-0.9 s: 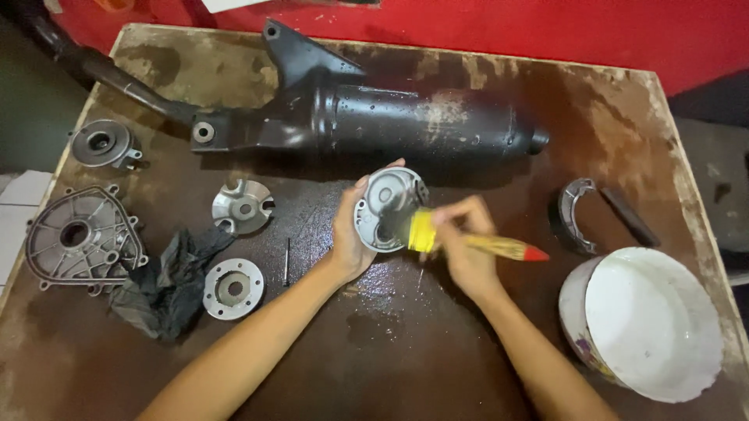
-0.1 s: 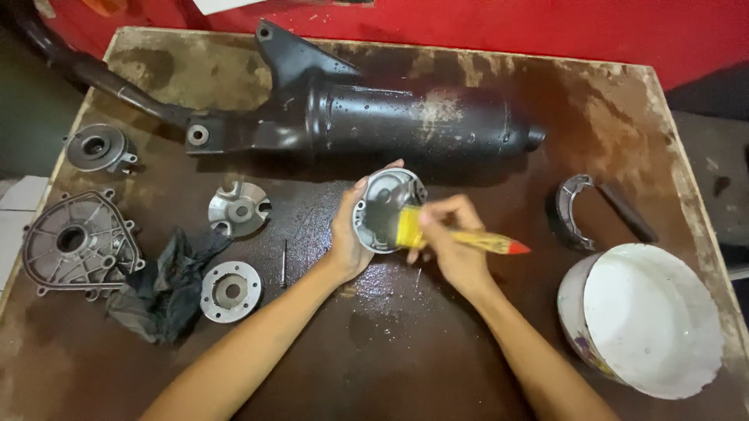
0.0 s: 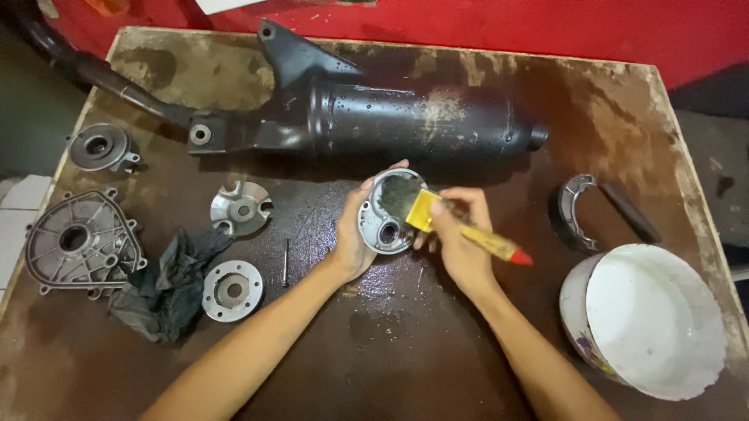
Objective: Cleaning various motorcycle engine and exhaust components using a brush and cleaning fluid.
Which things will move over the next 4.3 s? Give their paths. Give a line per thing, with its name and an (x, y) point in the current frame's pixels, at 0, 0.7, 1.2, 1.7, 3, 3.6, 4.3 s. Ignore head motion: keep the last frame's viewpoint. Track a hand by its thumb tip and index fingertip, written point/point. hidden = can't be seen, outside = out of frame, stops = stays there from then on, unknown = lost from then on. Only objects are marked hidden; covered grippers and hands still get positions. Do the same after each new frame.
round silver metal gear cover: (392, 210) (386, 205) (381, 203) (374, 196) (379, 202) stops
yellow paintbrush with red tip: (456, 226) (453, 242) (457, 237) (459, 234) (469, 227) (465, 234) (460, 235)
left hand: (364, 180)/(406, 165) (356, 175)/(397, 160) (347, 173)/(388, 155) stops
right hand: (430, 209)/(438, 202) (427, 217)/(438, 216) (434, 210)/(443, 210) (437, 208)/(443, 209) (435, 210)/(440, 209) (444, 210)/(448, 211) (426, 219)/(432, 219)

